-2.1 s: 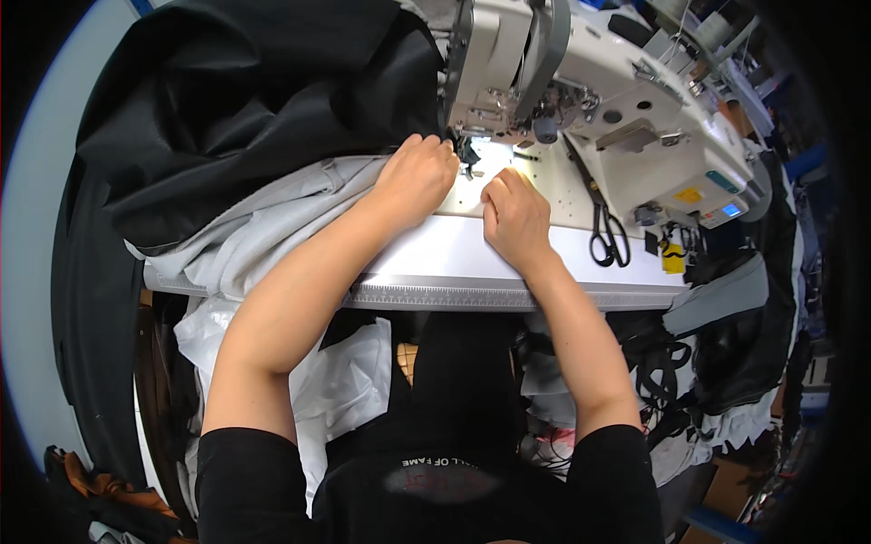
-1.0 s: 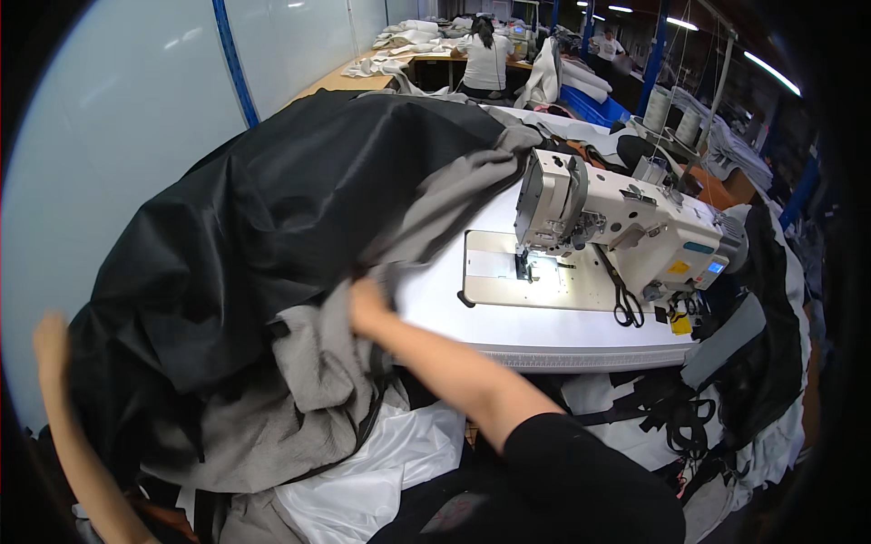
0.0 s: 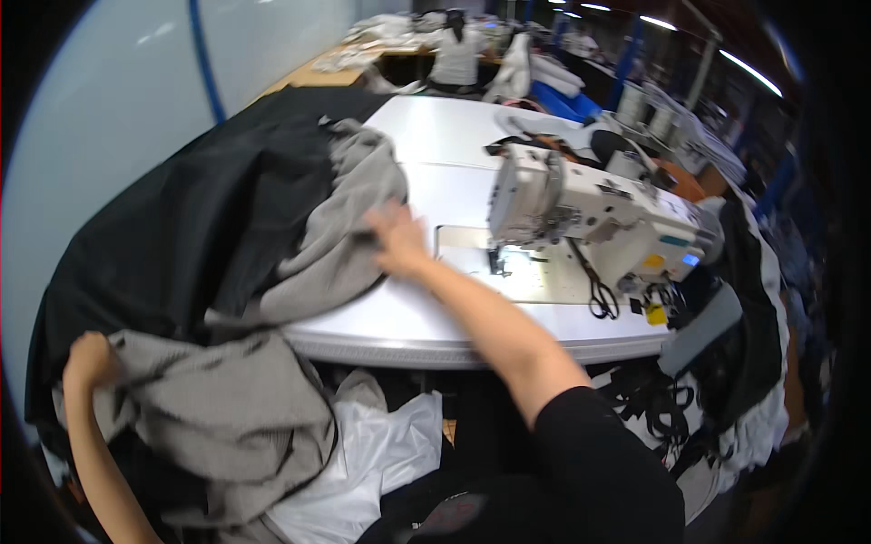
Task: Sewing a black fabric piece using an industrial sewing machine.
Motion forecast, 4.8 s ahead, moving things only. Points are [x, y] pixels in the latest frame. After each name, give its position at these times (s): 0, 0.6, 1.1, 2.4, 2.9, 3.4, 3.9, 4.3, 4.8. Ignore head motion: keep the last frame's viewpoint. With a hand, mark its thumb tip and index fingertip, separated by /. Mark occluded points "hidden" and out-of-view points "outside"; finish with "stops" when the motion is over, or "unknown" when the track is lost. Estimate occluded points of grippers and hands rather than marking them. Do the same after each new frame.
large black fabric cover with grey panels: [211, 272] [195, 309] [273, 306] [323, 314] [443, 407] [423, 408] [336, 345] [254, 332] [300, 360]
left hand: [110, 366]/[102, 363] [289, 297]/[284, 280] [350, 504]/[339, 488] [386, 282]/[386, 277] [377, 274]/[388, 267] unknown
right hand: [378, 258]/[370, 215] [364, 359]/[354, 348] [364, 260]/[374, 238] [414, 312]/[415, 282] [409, 333]/[407, 327] [378, 354]/[380, 327] [406, 369]/[401, 351] [382, 465]/[379, 446] [446, 313]/[452, 298]

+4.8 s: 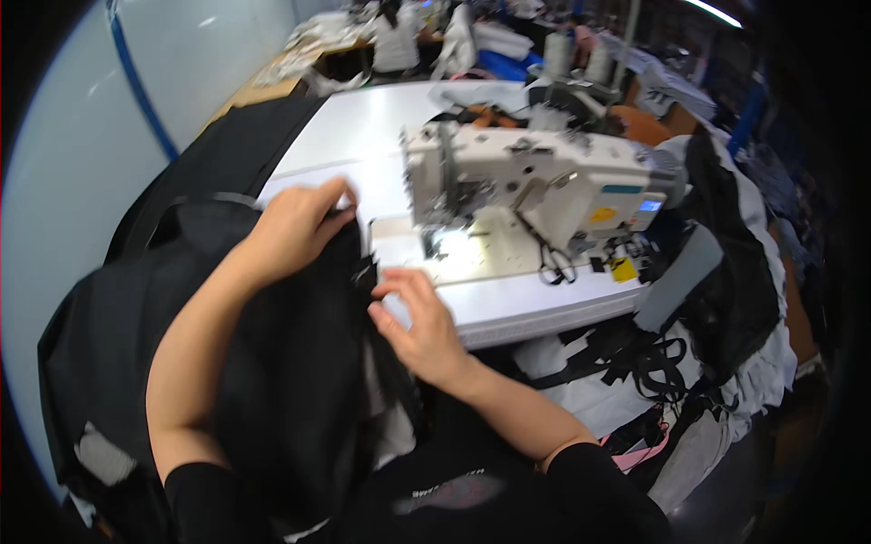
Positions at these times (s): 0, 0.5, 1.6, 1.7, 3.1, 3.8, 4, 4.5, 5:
large black fabric cover with grey panels: [245, 367] [242, 372] [252, 366] [252, 364] [258, 360] [253, 330] [254, 331] [253, 326] [262, 330]
left hand: [349, 216]/[346, 208] [334, 230]/[345, 226] [359, 282]/[363, 270] [359, 278]/[362, 266] [368, 294]/[369, 283] [414, 276]/[413, 270] [420, 277]/[416, 269] [413, 282]/[408, 268] [407, 315]/[416, 283]
right hand: [376, 309]/[384, 293] [366, 304]/[370, 272] [377, 302]/[392, 307] [376, 301]/[391, 307] [369, 316]/[382, 323] [420, 297]/[423, 287] [423, 292]/[426, 286] [440, 300]/[426, 286] [444, 299]/[428, 283]

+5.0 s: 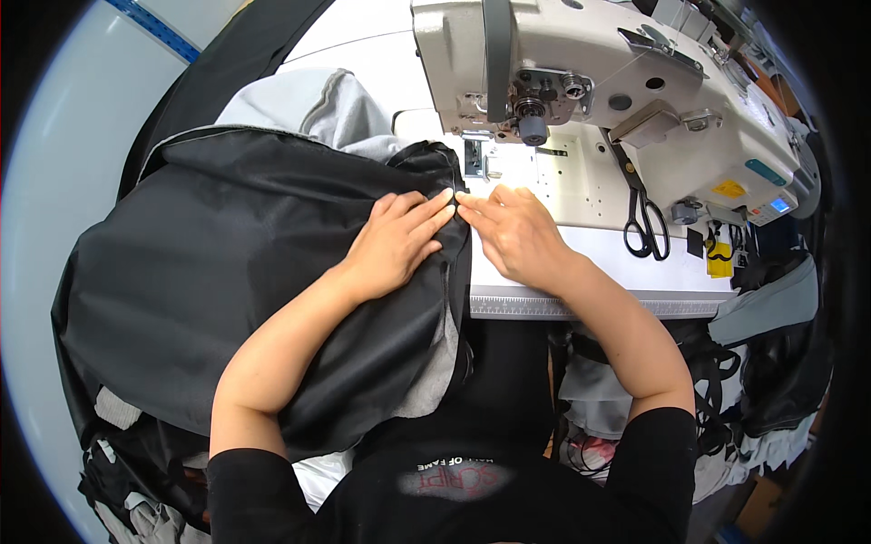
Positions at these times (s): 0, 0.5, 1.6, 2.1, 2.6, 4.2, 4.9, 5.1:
large black fabric cover with grey panels: [238, 272] [265, 242] [272, 237] [268, 244] [248, 243] [288, 228] [280, 220] [262, 234]
left hand: [433, 248]/[451, 206] [442, 209]/[454, 191] [456, 193]/[465, 176] [462, 202]/[472, 182] [382, 194]/[385, 159] [451, 288]/[453, 278] [461, 211]/[464, 205] [442, 221]/[459, 198]
right hand: [487, 235]/[467, 210] [485, 224]/[477, 189] [495, 211]/[483, 179] [495, 222]/[481, 195] [476, 241]/[474, 236] [456, 326]/[453, 304] [473, 260]/[465, 248] [459, 266]/[454, 250]

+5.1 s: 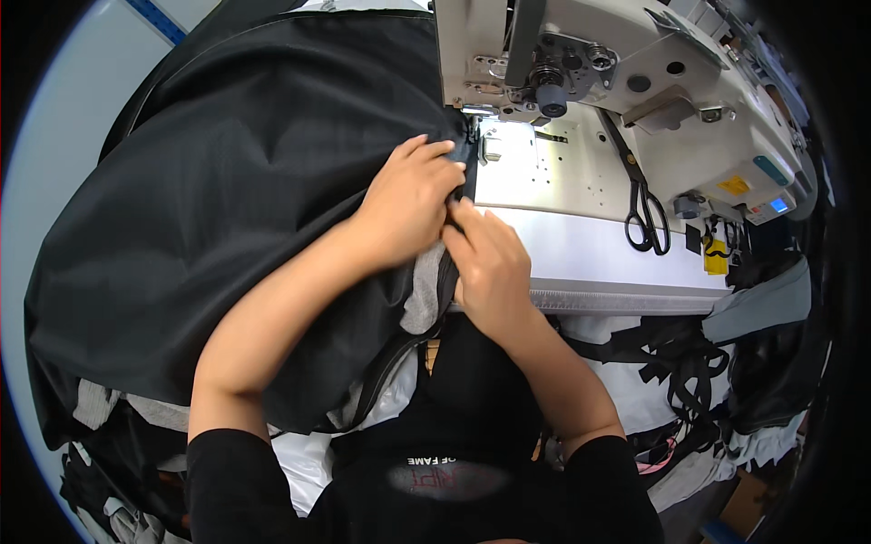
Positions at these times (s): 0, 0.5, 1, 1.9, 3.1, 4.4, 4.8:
large black fabric cover with grey panels: [238, 211] [221, 214] [298, 227] [315, 267] [282, 257] [294, 217] [292, 255]
left hand: [438, 204]/[458, 179] [355, 247]/[343, 192] [287, 312]/[308, 277] [359, 372]/[368, 363] [427, 412]/[412, 413] [446, 146]/[456, 130] [441, 115]/[443, 96]
right hand: [456, 252]/[451, 235] [371, 328]/[370, 320] [373, 339]/[403, 304] [335, 403]/[350, 405] [456, 360]/[457, 342] [494, 228]/[488, 216] [485, 184]/[471, 171]

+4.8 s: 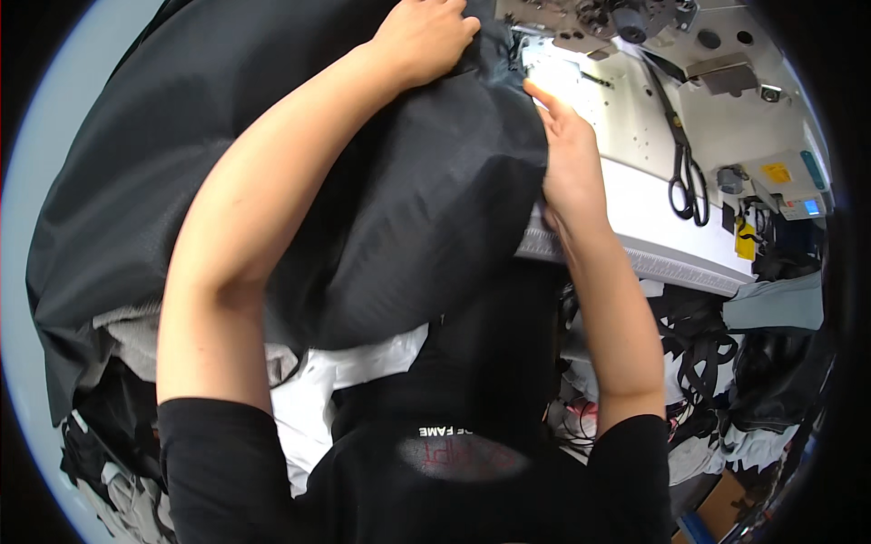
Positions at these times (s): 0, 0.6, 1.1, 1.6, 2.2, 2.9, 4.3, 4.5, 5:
large black fabric cover with grey panels: [299, 184] [248, 220] [209, 226] [252, 286] [249, 301] [242, 310] [155, 218] [267, 201] [250, 192]
left hand: [477, 43]/[481, 24] [371, 355]/[388, 328] [353, 156]/[350, 133] [264, 136]/[282, 100] [376, 400]/[401, 389] [408, 421]/[421, 411] [328, 143]/[334, 100] [261, 318]/[266, 287] [443, 258]/[489, 224]
right hand: [525, 117]/[509, 102] [384, 328]/[377, 308] [383, 311]/[362, 289] [412, 389]/[401, 377] [422, 421]/[444, 426] [476, 390]/[479, 407] [584, 412]/[604, 393] [461, 374]/[461, 373] [473, 374]/[471, 373]

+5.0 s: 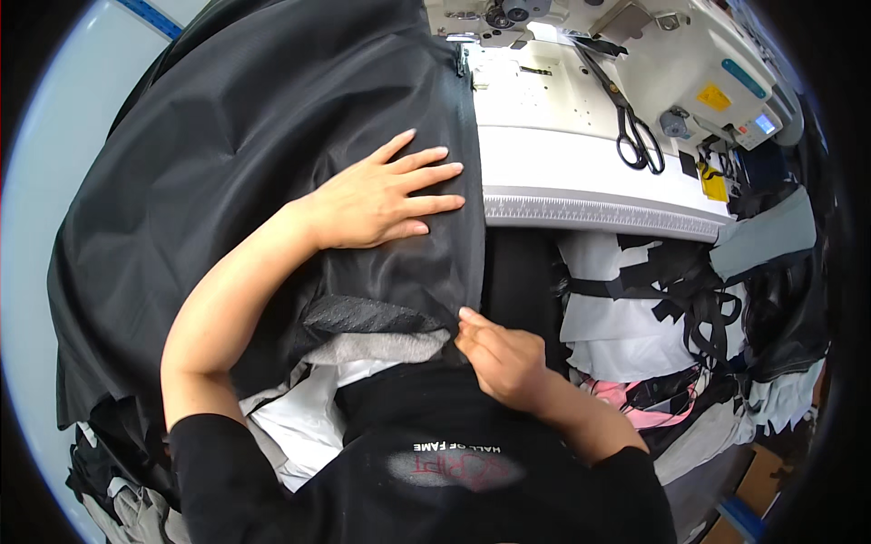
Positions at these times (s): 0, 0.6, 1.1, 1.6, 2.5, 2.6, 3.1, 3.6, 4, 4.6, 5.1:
large black fabric cover with grey panels: [259, 190] [280, 147] [271, 141] [265, 128] [243, 171] [242, 172] [267, 167] [270, 150] [258, 140] [225, 148] [229, 150]
metal bobbin slide plate with seam guide: [495, 68] [495, 68] [495, 68] [495, 68] [495, 68] [495, 68] [495, 68] [495, 68] [495, 68] [495, 68] [529, 77]
left hand: [423, 236]/[458, 202] [435, 178]/[459, 151] [431, 111]/[450, 92] [428, 61]/[446, 47] [452, 136]/[448, 113] [454, 136]/[450, 114] [495, 164]/[489, 118] [505, 154]/[494, 110] [499, 145]/[499, 109] [424, 134]/[423, 94] [526, 158]/[522, 113]
right hand: [466, 344]/[464, 342] [479, 279]/[475, 274] [481, 211]/[478, 204] [487, 144]/[480, 136] [485, 134]/[472, 114] [486, 135]/[473, 116] [544, 102]/[532, 79] [541, 109]/[537, 81] [540, 107]/[540, 79] [544, 103]/[539, 77] [554, 94]/[549, 72]

